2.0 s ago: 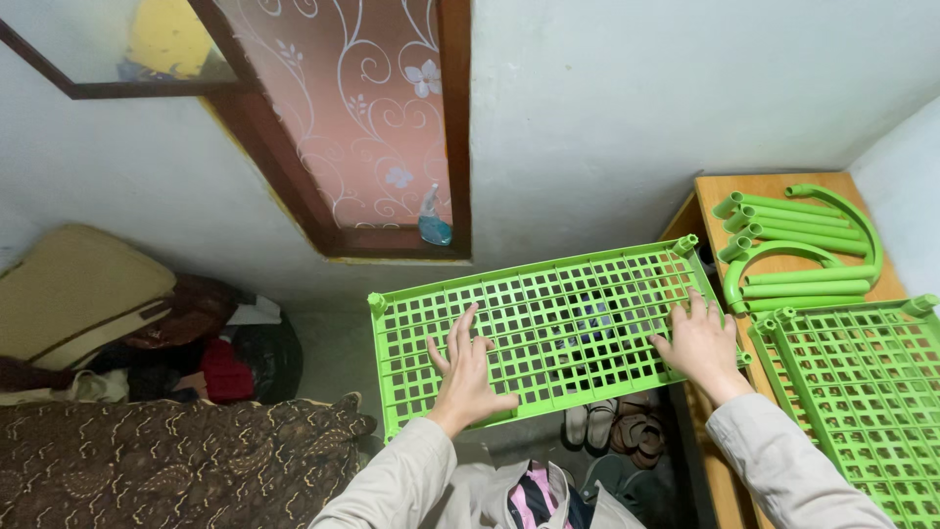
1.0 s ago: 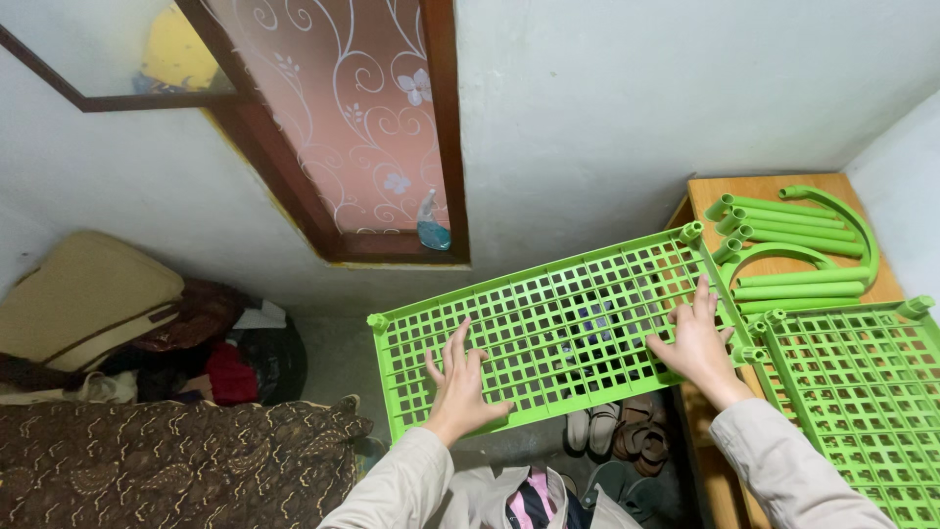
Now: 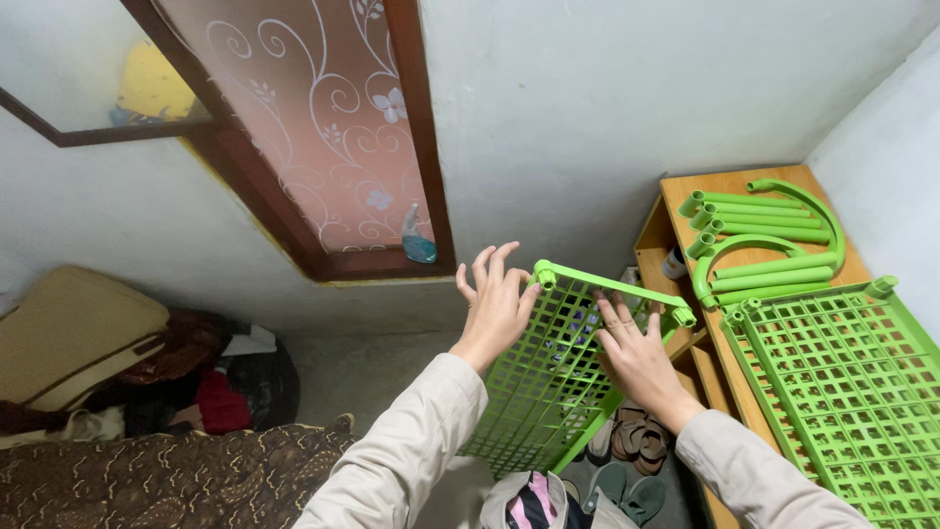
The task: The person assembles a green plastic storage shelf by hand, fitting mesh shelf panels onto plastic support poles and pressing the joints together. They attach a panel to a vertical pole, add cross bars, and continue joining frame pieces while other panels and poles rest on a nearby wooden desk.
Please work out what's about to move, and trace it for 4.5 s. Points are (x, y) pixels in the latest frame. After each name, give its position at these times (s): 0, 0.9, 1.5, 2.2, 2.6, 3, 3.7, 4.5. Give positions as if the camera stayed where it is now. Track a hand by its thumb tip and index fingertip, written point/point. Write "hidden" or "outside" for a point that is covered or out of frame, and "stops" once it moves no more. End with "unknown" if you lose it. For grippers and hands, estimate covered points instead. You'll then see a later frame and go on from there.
green mesh shelf panel: (555, 367) (565, 336) (588, 342) (580, 312) (569, 301) (565, 290) (573, 292) (565, 285)
short green plastic tube: (701, 245) (701, 245) (701, 245) (701, 245) (701, 245) (701, 245) (700, 248) (621, 264)
left hand: (539, 288)/(527, 286) (579, 327)/(556, 309) (603, 345)/(576, 332) (610, 331)/(583, 326) (597, 332)/(568, 326) (593, 323)/(565, 317) stops
right hand: (601, 353)/(604, 338) (587, 317)/(588, 303) (615, 330)/(611, 315) (634, 315)/(635, 303) (694, 299)/(718, 296) (695, 276)/(735, 279) (694, 273)/(720, 274) (615, 308)/(617, 283)

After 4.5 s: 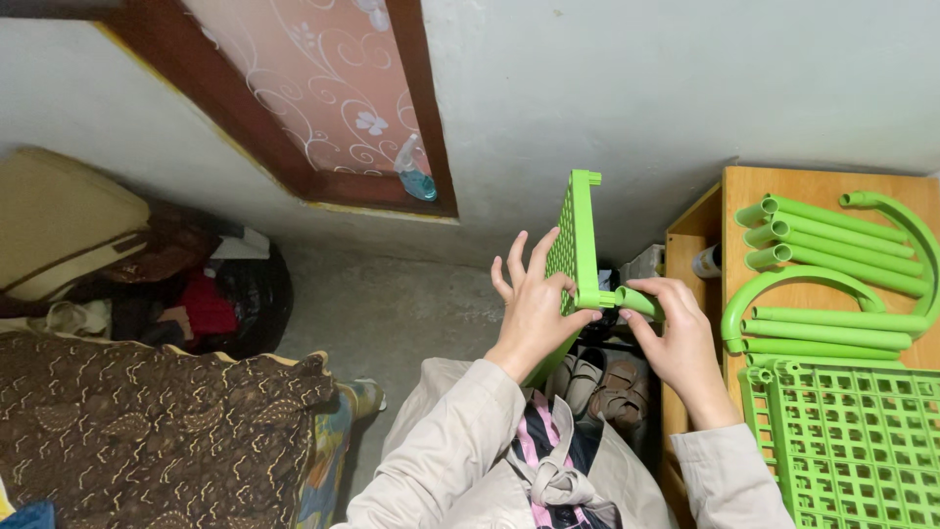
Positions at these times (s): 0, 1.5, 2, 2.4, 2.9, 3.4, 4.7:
green mesh shelf panel: (573, 272) (570, 280) (569, 285) (582, 276) (563, 289) (582, 274) (564, 265)
short green plastic tube: (639, 303) (620, 320) (614, 324) (606, 327) (596, 329) (594, 328) (570, 315)
left hand: (596, 321)/(570, 306) (593, 338)/(565, 321) (586, 344)/(559, 325) (590, 316)/(575, 318) (568, 316)/(559, 320) (587, 349)/(561, 302) (553, 322)/(532, 300)
right hand: (624, 313)/(635, 285) (616, 331)/(620, 305) (604, 340)/(614, 309) (604, 340)/(610, 313) (649, 303)/(626, 275) (651, 272)/(614, 245) (561, 323)/(570, 302)

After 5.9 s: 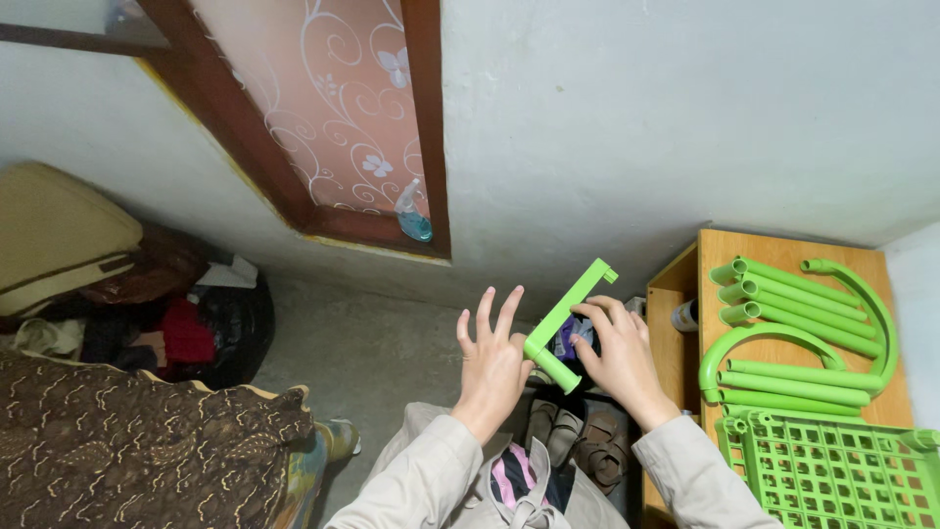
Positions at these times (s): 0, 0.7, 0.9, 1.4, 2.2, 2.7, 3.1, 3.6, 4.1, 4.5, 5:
green mesh shelf panel: (566, 312) (551, 361) (549, 362) (549, 346) (546, 364) (547, 362) (520, 388) (525, 388) (559, 375) (571, 370) (562, 373)
short green plastic tube: (555, 369) (556, 425) (534, 436) (507, 428) (525, 460) (522, 466) (511, 482) (522, 480) (554, 464) (566, 454) (562, 456)
left hand: (530, 367)/(518, 352) (559, 399)/(520, 370) (554, 385)/(528, 355) (544, 367)/(522, 353) (545, 395)/(520, 380) (559, 362)/(539, 341) (550, 359)/(537, 323) (549, 361)/(533, 329) (582, 345)/(573, 313) (596, 338)/(576, 323) (586, 339)/(566, 322)
right hand: (573, 338)/(576, 309) (567, 345)/(557, 334) (560, 359)/(553, 341) (596, 328)/(610, 285) (585, 327)/(584, 306) (572, 344)/(568, 321) (562, 354)/(556, 327) (682, 334)/(700, 301) (693, 329)/(719, 294) (697, 328)/(722, 295) (729, 321)/(731, 305)

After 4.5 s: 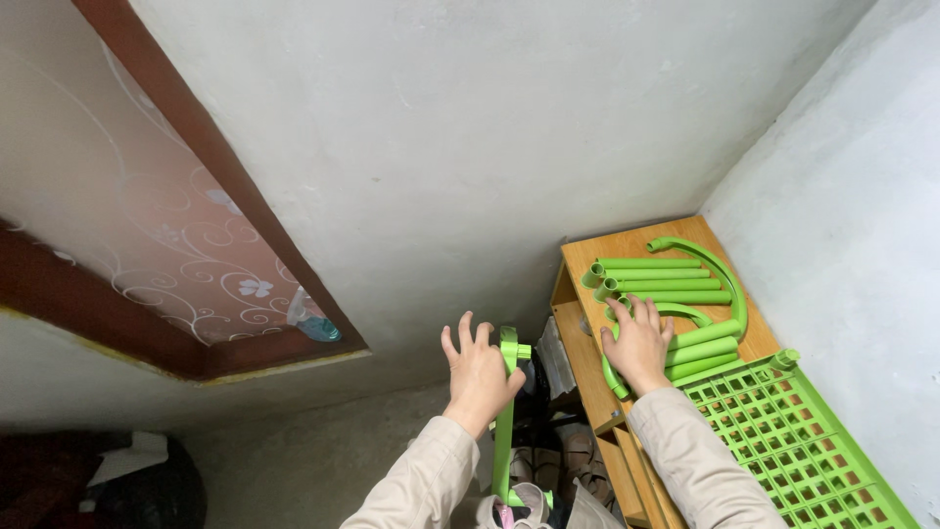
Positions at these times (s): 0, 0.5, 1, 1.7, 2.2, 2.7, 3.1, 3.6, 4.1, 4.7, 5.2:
green mesh shelf panel: (505, 411) (499, 418) (484, 434) (464, 446) (467, 449) stops
short green plastic tube: (529, 498) (527, 502) (512, 519) outside stops
short green plastic tube: (617, 307) (619, 310) (536, 354) (470, 385) (469, 388) stops
left hand: (516, 372)/(494, 365) (508, 376)/(486, 366) (494, 390)/(467, 376) (471, 409)/(438, 392) (473, 411)/(445, 395) stops
right hand: (599, 326)/(606, 290) (618, 312)/(614, 298) (534, 356)/(543, 313) (486, 389)/(472, 370) (480, 394)/(471, 366) (481, 399)/(474, 366) (481, 390)/(474, 363) (483, 392)/(479, 373) (480, 387)/(478, 362) (481, 400)/(475, 362) (483, 400)/(472, 362)

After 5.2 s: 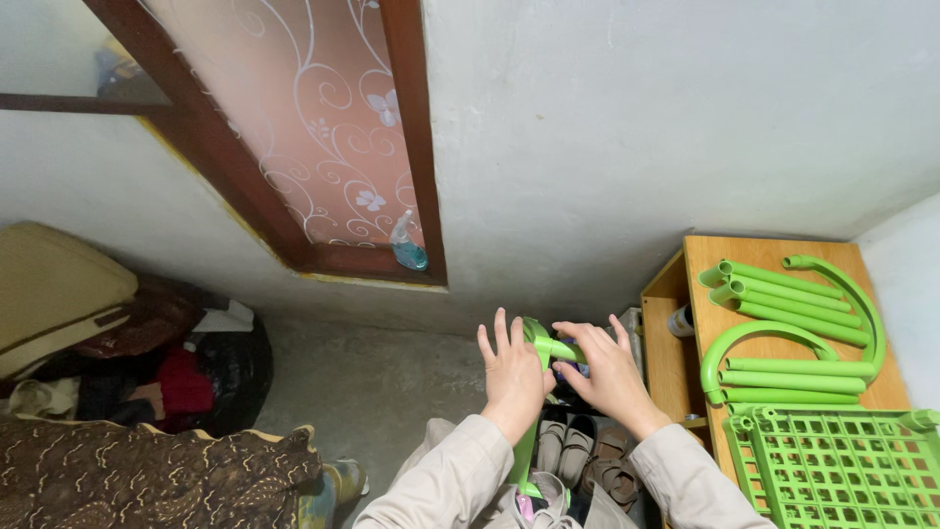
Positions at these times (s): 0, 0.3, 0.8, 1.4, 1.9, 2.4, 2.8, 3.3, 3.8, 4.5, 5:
short green plastic tube: (530, 489) (530, 489) (533, 491) (538, 492) (537, 490) (537, 486) (538, 486) (539, 478) stops
short green plastic tube: (564, 351) (566, 351) (567, 351) (566, 349) (563, 348) (562, 344) (564, 344) (559, 337) (565, 331) (571, 336) (583, 341)
left hand: (544, 373)/(521, 349) (544, 377)/(522, 357) (549, 378)/(523, 352) (548, 376)/(525, 354) (550, 377)/(524, 352) (550, 372)/(522, 349) (550, 371)/(524, 348) (547, 363)/(520, 340) (551, 356)/(527, 333) (555, 365)/(533, 341) (570, 371)/(546, 341)
right hand: (559, 366)/(559, 327) (561, 362)/(560, 326) (561, 359)/(560, 324) (561, 357)/(561, 323) (561, 355)/(560, 323) (563, 355)/(561, 323) (562, 353)/(561, 320) (561, 348)/(560, 315) (567, 345)/(568, 311) (569, 347)/(570, 309) (572, 306)/(560, 316)

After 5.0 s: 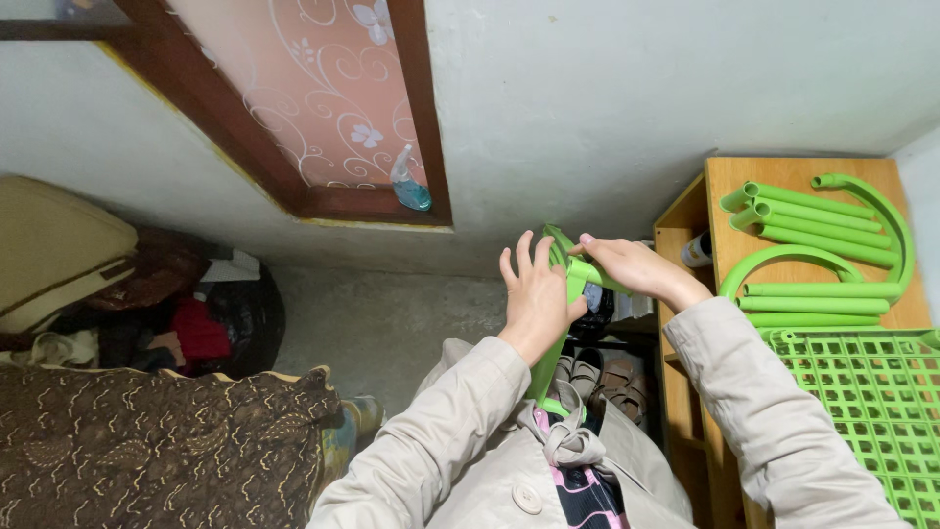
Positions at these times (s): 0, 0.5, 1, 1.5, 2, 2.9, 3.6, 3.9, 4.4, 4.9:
green mesh shelf panel: (555, 335) (559, 347) (554, 381) (557, 387) (513, 427) (527, 394) (546, 358) (549, 350) (573, 341) (564, 318)
short green plastic tube: (554, 407) (555, 426) (559, 465) (553, 476) outside (495, 523) (500, 510) (505, 513) (497, 503) (492, 512)
short green plastic tube: (595, 275) (595, 303) (596, 331) (606, 345) (561, 404) (562, 422) (556, 431) (558, 442) (537, 488) outside
left hand: (581, 305)/(556, 276) (584, 324)/(566, 278) (574, 355)/(547, 325) (577, 368)/(551, 335) (527, 430)/(507, 397) (544, 403)/(522, 385) (548, 392)/(511, 351) (555, 373)/(537, 333) (548, 415)/(525, 395) (555, 357)/(535, 315)
right hand: (584, 239)/(571, 251) (565, 285)/(565, 276) (550, 302)/(552, 307) (551, 308)/(548, 305) (537, 383)/(510, 357) (549, 379)/(529, 355) (574, 338)/(552, 313) (565, 335)/(548, 317) (600, 304)/(589, 278) (565, 341)/(543, 323)

